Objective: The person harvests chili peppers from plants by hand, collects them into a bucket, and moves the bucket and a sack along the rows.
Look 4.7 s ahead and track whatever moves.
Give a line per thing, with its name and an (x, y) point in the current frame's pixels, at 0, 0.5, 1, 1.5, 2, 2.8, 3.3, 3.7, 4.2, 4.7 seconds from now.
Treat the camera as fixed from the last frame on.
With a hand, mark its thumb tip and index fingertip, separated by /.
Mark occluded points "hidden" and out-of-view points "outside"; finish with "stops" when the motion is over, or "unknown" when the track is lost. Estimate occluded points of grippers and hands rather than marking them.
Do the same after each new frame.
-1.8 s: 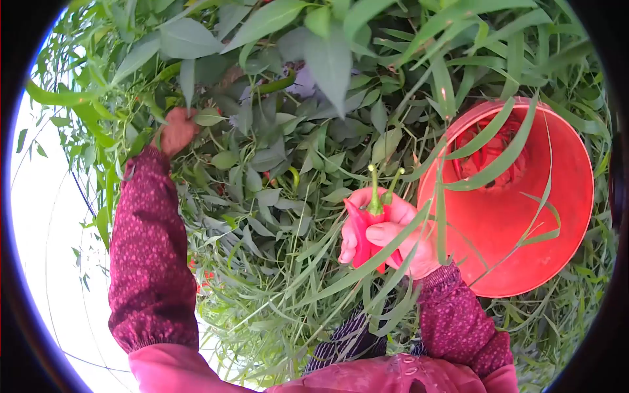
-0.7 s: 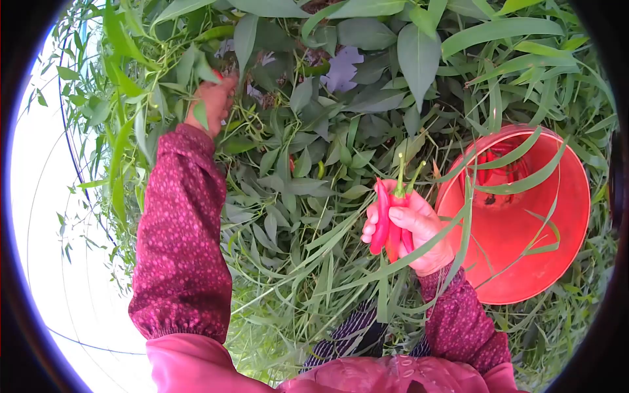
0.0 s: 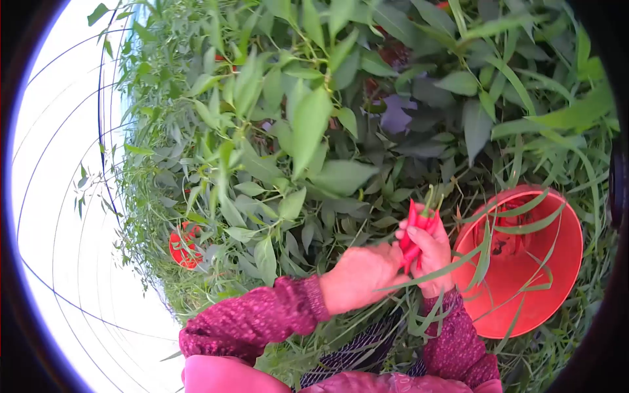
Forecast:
bunch of red chili peppers: (418, 234) (409, 276) (379, 160) (393, 153) (397, 155) (387, 158) (380, 175) (367, 204) (398, 169) (402, 170)
red chili pepper: hidden hidden hidden hidden hidden (294, 177) (272, 181) (333, 211) (379, 171) (383, 173)
left hand: (403, 271)/(391, 258) (317, 186)/(295, 151) (347, 203)/(354, 178) (244, 196)/(244, 188) (274, 178)/(267, 181) (283, 188)/(280, 185) (264, 198)/(261, 196) (320, 181)/(322, 183) (266, 158)/(270, 147) (279, 157)/(280, 153)
right hand: (412, 229)/(417, 206) (397, 290)/(394, 230) (351, 140)/(353, 129) (365, 139)/(370, 123) (369, 142)/(373, 126) (354, 148)/(366, 117) (352, 165)/(357, 134) (336, 202)/(332, 171) (378, 141)/(381, 137) (382, 142)/(386, 137)

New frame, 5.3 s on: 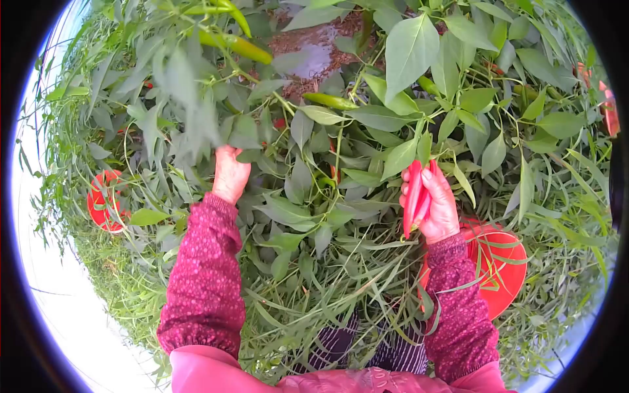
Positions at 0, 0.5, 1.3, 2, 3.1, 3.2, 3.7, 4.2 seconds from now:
bunch of red chili peppers: (418, 195) (425, 209) (444, 328) (452, 273) hidden hidden hidden hidden
red chili pepper: (412, 198) (422, 213) (439, 340) hidden hidden hidden hidden hidden
left hand: (251, 144)/(250, 136) (259, 152)/(263, 146) (336, 207)/(325, 187) (359, 202)/(331, 182) (273, 189)/(276, 176) (278, 184)/(281, 171) (274, 168)/(279, 161) (291, 189)/(297, 189)
right hand: (426, 171)/(419, 159) (436, 189)/(423, 174) (460, 321)/(450, 283) (473, 301)/(473, 291) (357, 208)/(349, 202) (356, 209)/(348, 202) (358, 205)/(349, 199) (352, 204)/(342, 200)

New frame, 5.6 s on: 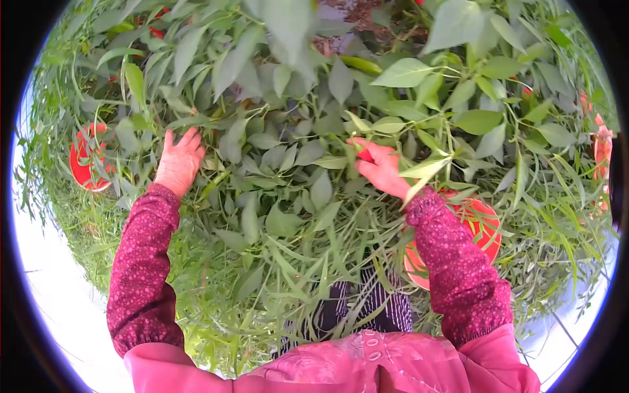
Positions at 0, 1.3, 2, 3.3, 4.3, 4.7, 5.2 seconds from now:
bunch of red chili peppers: (365, 154) (487, 116) (491, 122) (494, 147) (466, 180) (520, 169) (500, 69)
red chili pepper: hidden hidden hidden outside (355, 6) outside (544, 17)
left hand: (191, 163)/(199, 147) (274, 185)/(275, 175) (265, 183)/(268, 171) (370, 18)/(372, 21) (409, 12)/(410, 10) (433, 34)/(422, 32) outside
right hand: (357, 166)/(351, 144) (483, 113)/(473, 103) (487, 118)/(479, 109) (506, 130)/(500, 122) (471, 175)/(441, 174) (513, 187)/(472, 168) (497, 41)/(475, 26)

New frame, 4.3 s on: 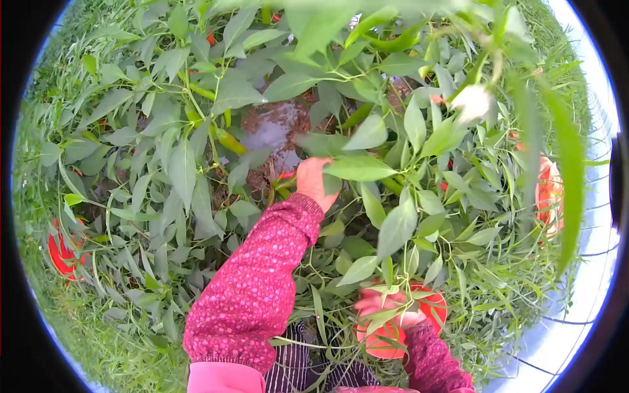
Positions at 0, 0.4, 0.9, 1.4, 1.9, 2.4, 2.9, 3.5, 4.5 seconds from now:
bunch of red chili peppers: (383, 294) (399, 307) (377, 262) (357, 240) (353, 276) (404, 347) (411, 354) (396, 341) (413, 318)
red chili pepper: (288, 177) (315, 203) (389, 271) hidden hidden hidden hidden hidden hidden
left hand: (334, 164)/(336, 160) (349, 197)/(341, 195) (375, 208)/(371, 216) (178, 146)/(161, 134) (171, 225)/(142, 165) (156, 248)/(154, 227) (163, 270)/(158, 238) (180, 288)/(178, 260) (174, 298)/(173, 273)
right hand: (385, 291)/(364, 292) (387, 324)/(362, 314) (379, 240)/(367, 225) (340, 236)/(342, 202) (336, 272)/(329, 236) (397, 345)/(391, 319) (406, 359)/(405, 338) (388, 348)/(388, 330) (400, 327)/(398, 296)

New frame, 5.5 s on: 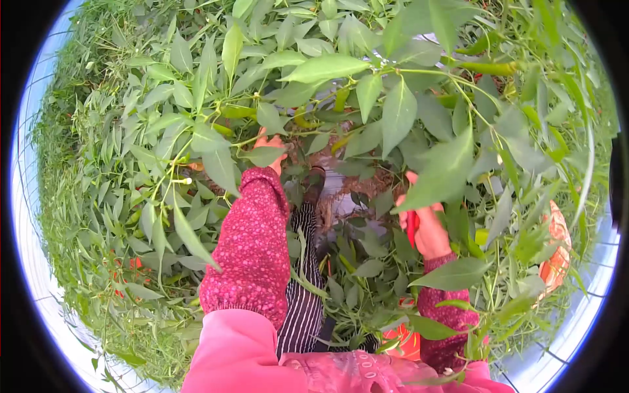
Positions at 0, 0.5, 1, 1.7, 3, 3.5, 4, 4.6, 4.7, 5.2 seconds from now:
bunch of red chili peppers: (412, 224) (396, 231) (380, 242) (366, 219) (360, 226) (362, 226) (366, 178) (401, 158) (397, 161) (392, 200)
red chili pepper: hidden hidden (263, 197) (361, 225) hidden hidden hidden hidden hidden hidden
red chili pepper: hidden hidden hidden hidden (338, 52) (302, 105) (319, 152) hidden hidden hidden
left hand: (275, 138)/(271, 132) (271, 139)/(270, 135) (270, 151)/(277, 158) (267, 166)/(271, 169) (308, 92)/(308, 96) (299, 89)/(294, 92) (296, 113)/(303, 120) (339, 66)/(338, 68) (342, 66)/(341, 66) (341, 66)/(342, 62)
right hand: (413, 194)/(410, 179) (398, 209)/(392, 192) (374, 217)/(372, 201) (367, 206)/(360, 200) (354, 213)/(344, 211) (356, 215)/(348, 212) (361, 156)/(346, 148) (403, 141)/(402, 136) (399, 156)/(394, 153) (384, 183)/(375, 183)

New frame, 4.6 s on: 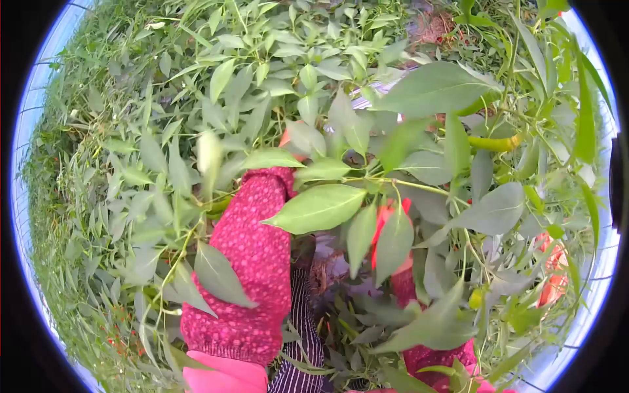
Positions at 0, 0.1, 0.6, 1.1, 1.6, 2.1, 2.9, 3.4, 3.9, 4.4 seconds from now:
bunch of red chili peppers: (385, 228) (382, 231) (380, 264) (361, 275) (370, 284) (371, 302) (211, 262) (220, 201) (237, 204) (242, 211)
left hand: (313, 131)/(312, 133) (317, 129)/(316, 129) (316, 129)/(316, 123) (313, 128)/(314, 123) (295, 125)/(297, 118) (358, 232)/(352, 229) (179, 301)/(180, 295) (139, 264)/(143, 253) (173, 291)/(173, 290) (178, 271)/(177, 267)
right hand: (386, 212)/(384, 204) (383, 227)/(377, 223) (370, 250)/(361, 250) (365, 256)/(355, 257) (376, 269)/(367, 267) (382, 277)/(361, 263) (200, 280)/(194, 270) (201, 178)/(203, 178) (221, 177)/(220, 178) (222, 193)/(221, 183)

